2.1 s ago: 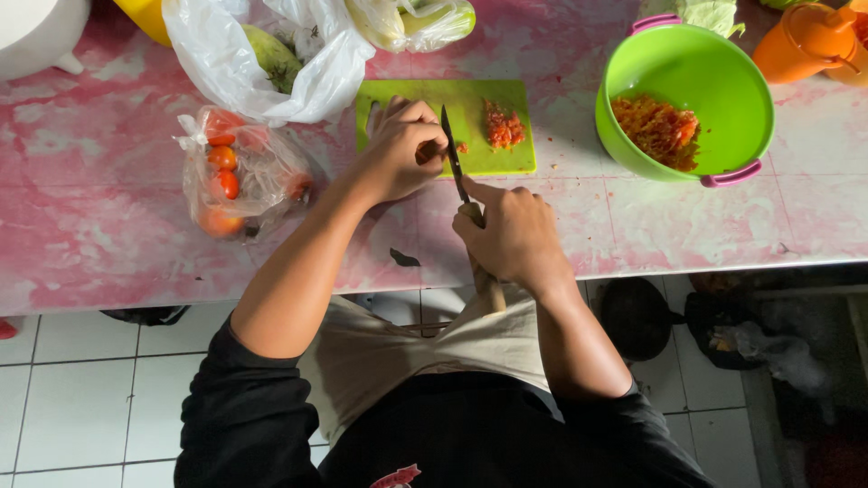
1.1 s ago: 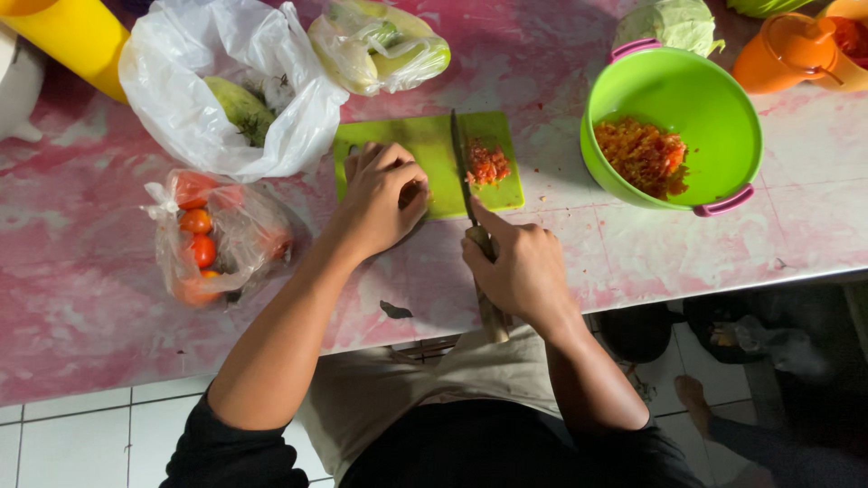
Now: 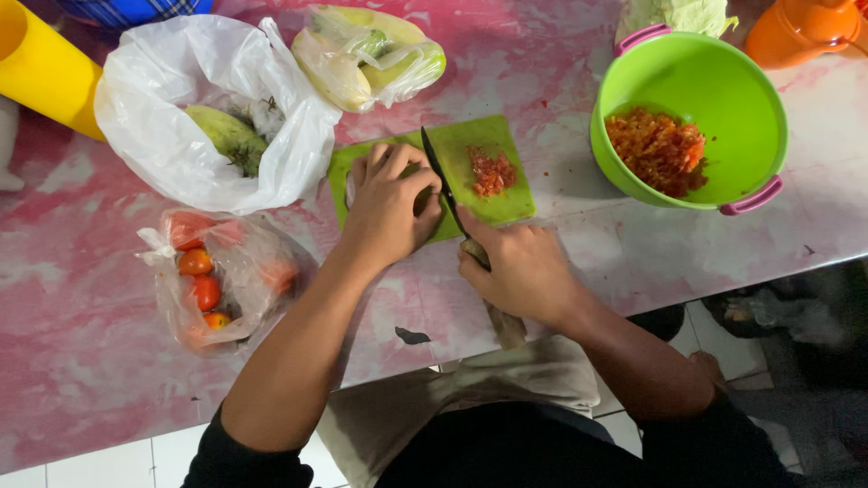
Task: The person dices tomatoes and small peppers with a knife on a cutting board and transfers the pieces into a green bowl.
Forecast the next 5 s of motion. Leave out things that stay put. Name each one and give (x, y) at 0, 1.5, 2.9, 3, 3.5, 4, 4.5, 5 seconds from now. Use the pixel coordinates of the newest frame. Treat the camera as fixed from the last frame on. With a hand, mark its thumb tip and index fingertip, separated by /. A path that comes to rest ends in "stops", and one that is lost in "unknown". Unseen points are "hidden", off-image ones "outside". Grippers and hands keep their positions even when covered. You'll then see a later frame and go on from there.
knife with wooden handle: (468, 239) (490, 253) (475, 241) (479, 251) (471, 257) (473, 245) (475, 250) (464, 249)
right hand: (467, 258)/(460, 209) (487, 275)/(484, 223) (468, 266)/(464, 211) (473, 274)/(466, 219) (465, 278)/(459, 224) (467, 264)/(460, 214) (471, 269)/(464, 220) (458, 268)/(452, 216)

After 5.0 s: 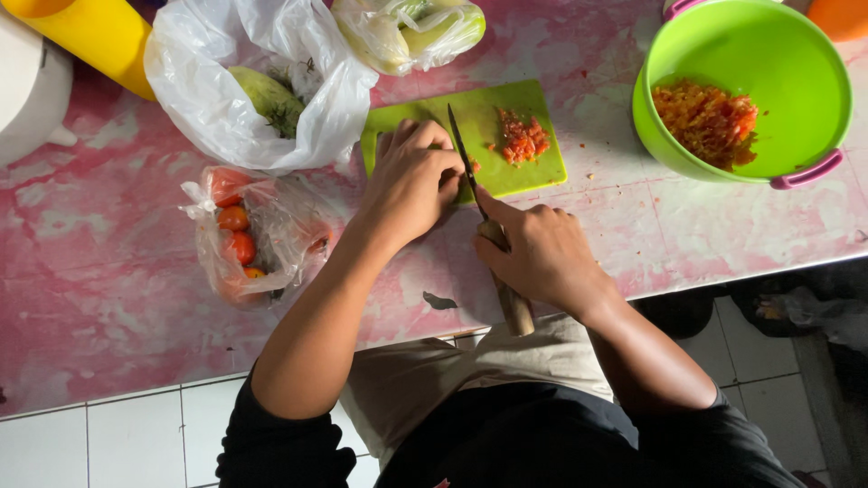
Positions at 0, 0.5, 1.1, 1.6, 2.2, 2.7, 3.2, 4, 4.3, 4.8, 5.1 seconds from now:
knife with wooden handle: (487, 221) (489, 218) (489, 228) (495, 220) (487, 227) (494, 231) (526, 219) (510, 216) (522, 224) (510, 222) (507, 220)
right hand: (480, 240)/(476, 188) (483, 238)/(479, 185) (483, 247)/(478, 194) (487, 238)/(482, 188) (482, 248)/(474, 193) (488, 248)/(481, 196) (523, 233)/(522, 189) (508, 237)/(494, 181) (523, 248)/(497, 192) (512, 245)/(493, 189) (514, 248)/(493, 188)

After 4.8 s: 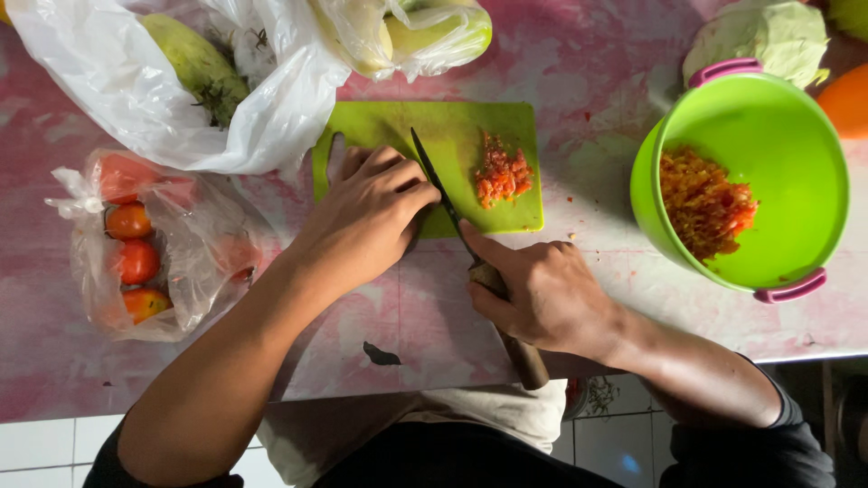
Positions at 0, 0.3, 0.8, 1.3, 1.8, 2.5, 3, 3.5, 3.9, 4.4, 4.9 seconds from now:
knife with wooden handle: (479, 264) (476, 261) (496, 263) (491, 267) (478, 251) (469, 256) (480, 265) (462, 260) (469, 262) (474, 256) (468, 268)
left hand: (408, 217)/(433, 199) (409, 218)/(433, 201) (429, 204)/(438, 191) (422, 209)/(437, 192) (422, 208)/(439, 195) (429, 208)/(431, 200) (426, 208)/(428, 198) (427, 214)/(429, 208) (415, 194)/(411, 197) (415, 201)/(425, 191) (407, 176)/(405, 168)
right hand: (477, 291)/(465, 223) (479, 294)/(466, 222) (495, 287)/(480, 216) (488, 293)/(477, 221) (473, 279)/(464, 208) (466, 283)/(459, 213) (483, 290)/(473, 230) (460, 286)/(454, 215) (468, 291)/(463, 223) (470, 283)/(471, 217) (467, 297)/(462, 230)

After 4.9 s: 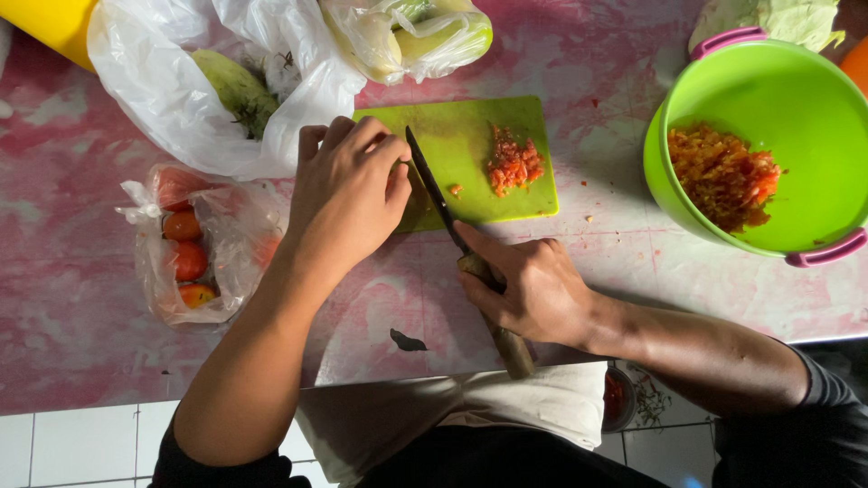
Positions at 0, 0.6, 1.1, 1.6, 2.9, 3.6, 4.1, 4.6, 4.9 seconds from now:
knife with wooden handle: (468, 255) (460, 263) (460, 234) (475, 234) (495, 240) (621, 242) (518, 212) (483, 233) (480, 234)
red tomato piece: (406, 163) (377, 169) (358, 130) (380, 148) (428, 174) (427, 174) (430, 179) (433, 183) (438, 185)
left hand: (403, 169)/(400, 162) (378, 180)/(374, 152) (361, 142)/(351, 121) (382, 160)/(375, 141) (446, 217)/(489, 181) (459, 216)/(471, 179) (432, 184)/(444, 152) (425, 198)/(435, 174) (437, 200)/(434, 177)
right hand: (469, 283)/(459, 219) (466, 292)/(454, 224) (460, 259)/(453, 196) (474, 258)/(471, 195) (493, 266)/(509, 221) (626, 264)/(623, 209) (524, 214)/(501, 178) (490, 253)/(474, 195) (479, 275)/(478, 197)

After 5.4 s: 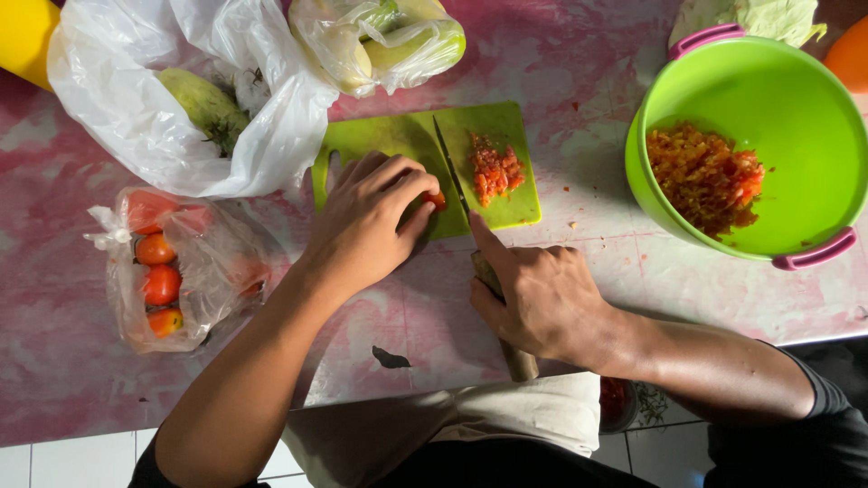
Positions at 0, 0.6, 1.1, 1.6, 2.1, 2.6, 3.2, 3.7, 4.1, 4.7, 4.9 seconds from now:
knife with wooden handle: (479, 249) (466, 257) (458, 245) (477, 266) (482, 241) (487, 234) (489, 238) (482, 247) (490, 237) (488, 255) (480, 236)
right hand: (480, 290)/(478, 211) (468, 296)/(461, 218) (458, 283)/(452, 202) (480, 306)/(468, 226) (483, 283)/(481, 199) (486, 278)/(485, 192) (487, 281)/(484, 198) (480, 288)/(476, 210) (491, 274)/(482, 203) (487, 288)/(474, 214) (480, 270)/(465, 193)

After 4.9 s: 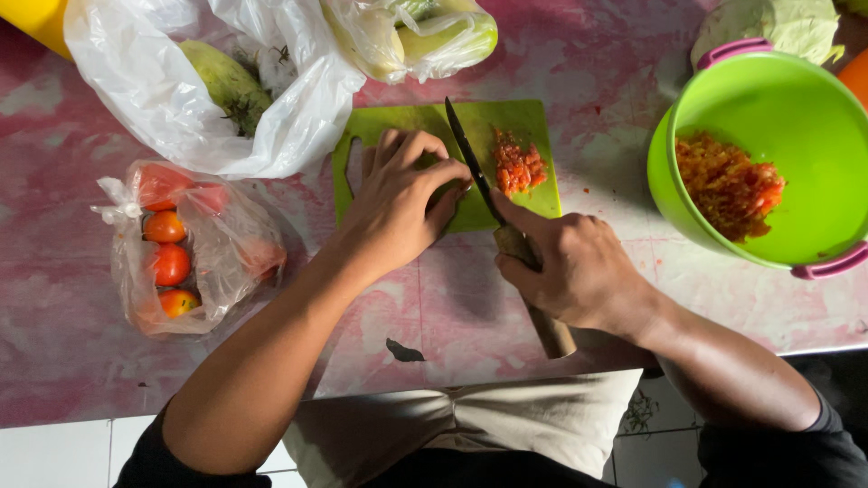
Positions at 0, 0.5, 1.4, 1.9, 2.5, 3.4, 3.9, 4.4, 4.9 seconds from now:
knife with wooden handle: (506, 230) (509, 240) (512, 255) (502, 256) (499, 237) (498, 242) (524, 227) (517, 238) (513, 239)
red tomato piece: (465, 184) (463, 183) (460, 186) (457, 188) (460, 189) (452, 189) (437, 184) (447, 191) (450, 194)
left hand: (459, 198)/(463, 180) (463, 194)/(459, 178) (460, 194)/(455, 183) (457, 197)/(455, 188) (455, 201)/(454, 188) (448, 198)/(445, 188) (442, 199)/(441, 171) (449, 203)/(454, 185) (448, 204)/(446, 189)
right hand: (503, 264)/(493, 186) (509, 273)/(498, 202) (508, 290)/(498, 219) (499, 291)/(492, 214) (501, 272)/(492, 202) (498, 279)/(491, 209) (521, 266)/(525, 194) (515, 273)/(508, 207) (512, 271)/(507, 201)

